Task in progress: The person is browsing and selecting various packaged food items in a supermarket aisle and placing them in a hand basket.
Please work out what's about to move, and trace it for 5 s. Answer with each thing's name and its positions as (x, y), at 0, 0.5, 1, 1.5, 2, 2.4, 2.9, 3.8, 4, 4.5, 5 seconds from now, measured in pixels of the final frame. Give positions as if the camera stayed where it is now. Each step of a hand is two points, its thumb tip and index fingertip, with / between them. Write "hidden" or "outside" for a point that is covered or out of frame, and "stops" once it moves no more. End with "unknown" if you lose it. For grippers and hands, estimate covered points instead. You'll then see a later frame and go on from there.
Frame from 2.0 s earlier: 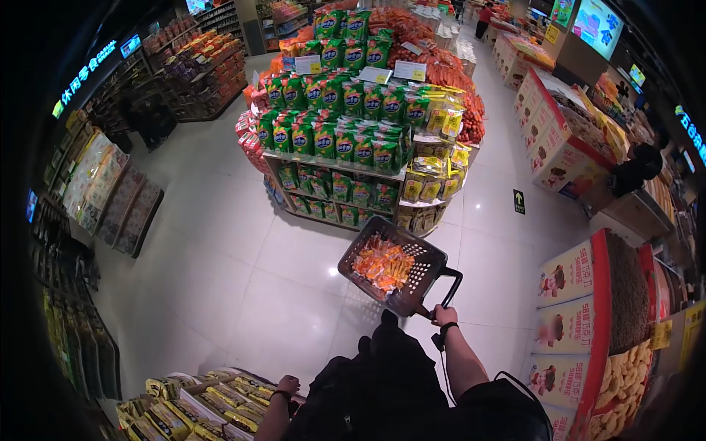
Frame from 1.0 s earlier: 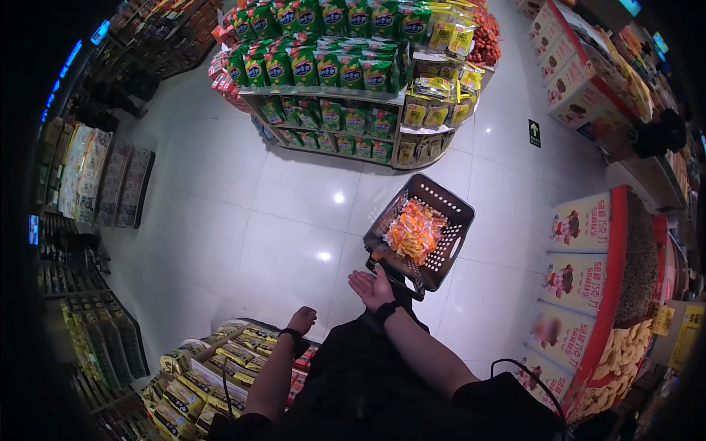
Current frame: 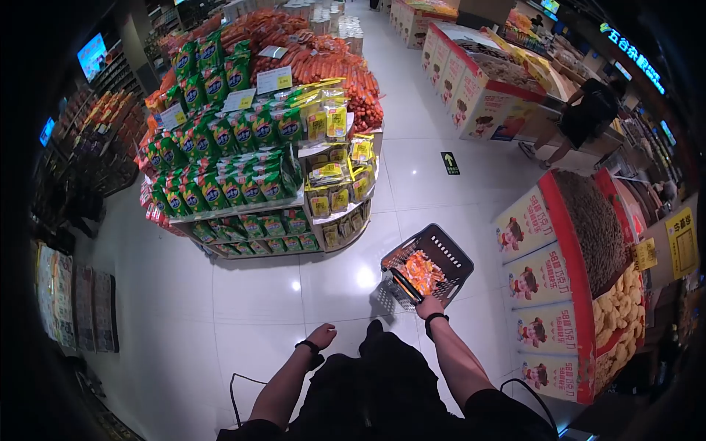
dark plastic shopping basket: (427, 268) (463, 212) (464, 159) (458, 125) (432, 96) (408, 83) (389, 69) (388, 81) (388, 81) (388, 85) (386, 87)
left hand: (335, 333)/(332, 328) (313, 336)/(311, 337) (374, 235)/(369, 241) (394, 200)/(389, 203) (407, 152)/(403, 155) (404, 123)/(402, 128) (397, 101)/(396, 105) (391, 71)/(389, 76) stops
right hand: (419, 304)/(422, 302) (481, 240)/(479, 238) (493, 181)/(489, 179) (484, 135)/(482, 135) (459, 95)/(458, 97) (433, 78)/(432, 79) (400, 62)/(398, 64) (401, 73)/(400, 73) (400, 72)/(398, 74) (400, 69)/(395, 72) (401, 64)/(394, 69)

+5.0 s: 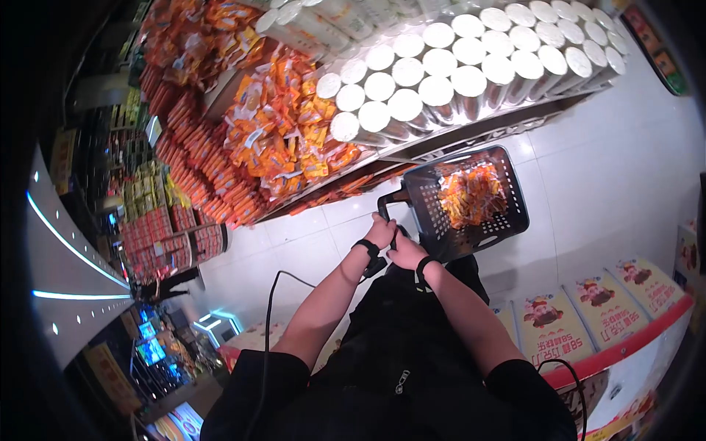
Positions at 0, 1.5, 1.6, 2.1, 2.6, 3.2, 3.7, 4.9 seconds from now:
dark plastic shopping basket: (464, 202) (442, 207) (440, 209) (438, 210) (438, 210) (438, 210) (438, 210) (420, 225)
handful of orange snack packets: hidden hidden hidden (450, 215) (453, 196) (454, 185) (457, 191) hidden
left hand: (395, 220)/(380, 219) (319, 259)/(326, 255) (332, 249)/(335, 242) (434, 223)/(432, 211) (451, 210)/(442, 186) (451, 195)/(444, 180) (451, 200)/(449, 192) (338, 322)/(340, 321)
right hand: (389, 253)/(394, 232) (359, 256)/(367, 253) (359, 258)/(365, 252) (441, 263)/(442, 258) (440, 237)/(441, 233) (434, 230)/(435, 227) (434, 230)/(433, 228) (352, 271)/(362, 252)

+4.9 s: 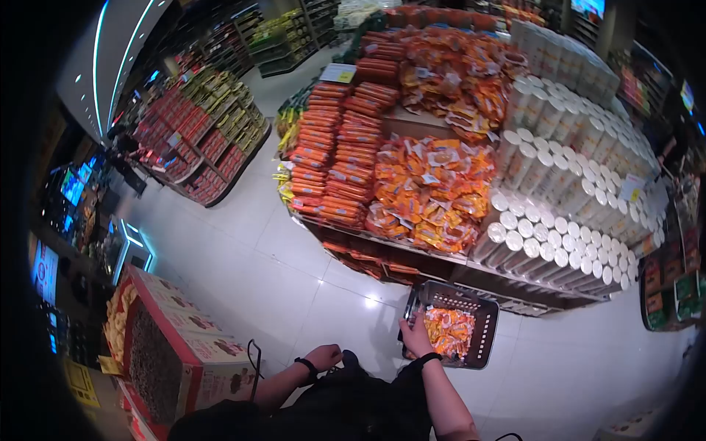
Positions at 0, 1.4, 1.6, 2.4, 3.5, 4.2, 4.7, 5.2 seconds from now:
dark plastic shopping basket: (450, 326) (371, 314) (351, 311) (288, 285) (257, 233) (255, 199) (258, 185) (272, 157)
left hand: (341, 358)/(338, 357) (224, 319)/(226, 324) (212, 290)/(214, 293) (187, 238)/(190, 240) (218, 172)/(221, 174) (234, 135)/(237, 138) (258, 119)/(259, 121) (288, 93)/(292, 96)
right hand: (404, 323)/(416, 315) (329, 318)/(334, 319) (302, 310)/(308, 310) (241, 279)/(250, 281) (233, 199)/(235, 205) (237, 166)/(237, 171) (254, 149)/(252, 154) (275, 119)/(274, 121)

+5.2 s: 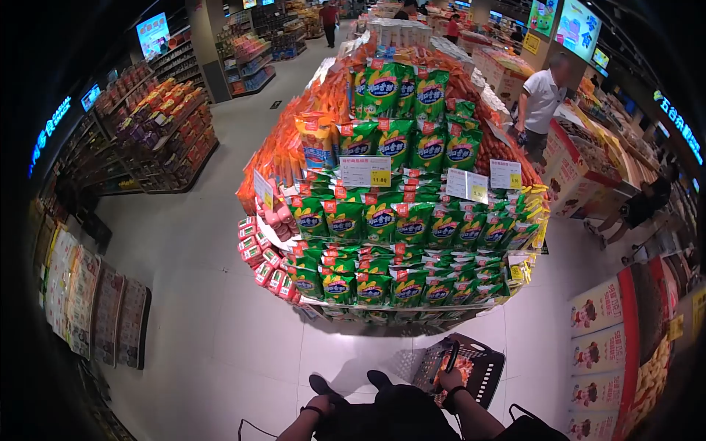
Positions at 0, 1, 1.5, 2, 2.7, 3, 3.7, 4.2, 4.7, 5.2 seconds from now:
dark plastic shopping basket: (463, 372) (426, 365) (434, 373) stops
green corn sausage pack: hidden hidden hidden (304, 284) (318, 294) (330, 285) (355, 301) (329, 299) (311, 296) (329, 302)
left hand: (335, 408)/(332, 401) (282, 355)/(284, 352) (308, 309)/(309, 308) (295, 270)/(291, 257) (276, 258)/(280, 256) (286, 235)/(291, 219) (341, 248)/(349, 240) (301, 259)/(305, 252) (275, 256)/(282, 256) (298, 266)/(307, 262)
right hand: (440, 373)/(440, 376) (371, 381)/(378, 383) (388, 369)/(394, 370) (401, 341)/(411, 345) (292, 285)/(298, 270) (294, 280)/(302, 264) (346, 304)/(353, 289) (314, 295)/(324, 280) (286, 291)/(292, 277) (304, 299)/(315, 284)

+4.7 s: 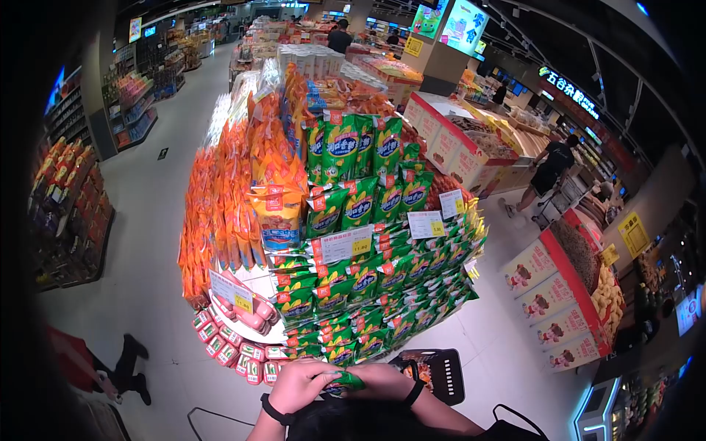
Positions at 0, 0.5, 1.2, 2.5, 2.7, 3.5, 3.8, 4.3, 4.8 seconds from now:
green corn sausage pack: (343, 380) (358, 377) (348, 381) (326, 364) (318, 360) (300, 366) stops
green corn sausage pack: (341, 356) (341, 356) (341, 356) (341, 356) (341, 356) (336, 356) (341, 357) (349, 369) (339, 378)
left hand: (336, 377)/(339, 373) (365, 374)/(369, 366) (352, 385)/(351, 377) (303, 366)/(304, 362) (299, 364)/(304, 356) (343, 374)/(334, 365) (342, 371)/(327, 357) (334, 374)/(336, 363) (307, 361)/(310, 370)
right hand: (348, 396)/(341, 381) (365, 392)/(358, 373) (363, 391)/(353, 373) (317, 366)/(316, 356) (348, 352)/(347, 343) (351, 353)/(352, 352) (360, 355)/(360, 354) (354, 360)/(355, 361) (354, 370)/(356, 371)

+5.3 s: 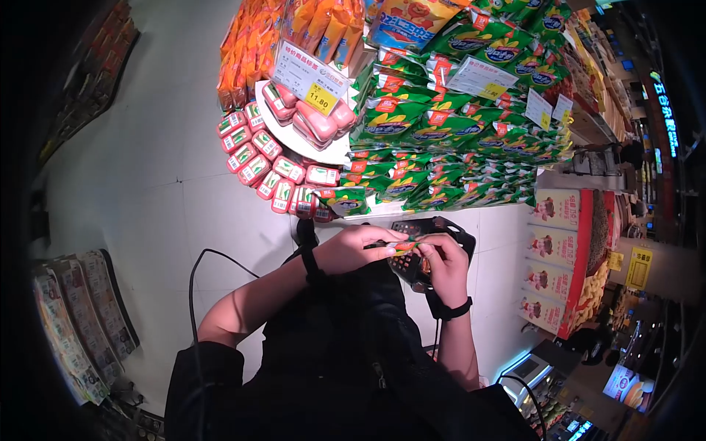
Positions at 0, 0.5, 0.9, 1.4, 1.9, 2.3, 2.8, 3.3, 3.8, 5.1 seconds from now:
green corn sausage pack: (399, 245) (395, 200) (400, 200) (400, 200) (400, 200) (400, 200) (400, 200) (400, 200) hidden hidden
green corn sausage pack: hidden hidden (437, 198) (437, 198) (437, 198) (442, 200) (472, 242) (465, 255) (448, 199) hidden
left hand: (392, 251)/(401, 242) (334, 201)/(333, 194) (367, 192)/(367, 188) (384, 197)/(387, 193) (384, 185)/(380, 181) (402, 198)/(405, 186) (478, 240)/(482, 231) (479, 247)/(481, 246) (456, 197)/(458, 186) outside/(303, 430)
right hand: (424, 245)/(424, 245) (410, 200)/(412, 200) (436, 206)/(438, 192) (468, 204)/(470, 192) (457, 190)/(453, 188) (465, 198)/(461, 195) (493, 244)/(490, 237) (489, 262)/(488, 257) (476, 193)/(472, 183) (419, 279)/(425, 280)

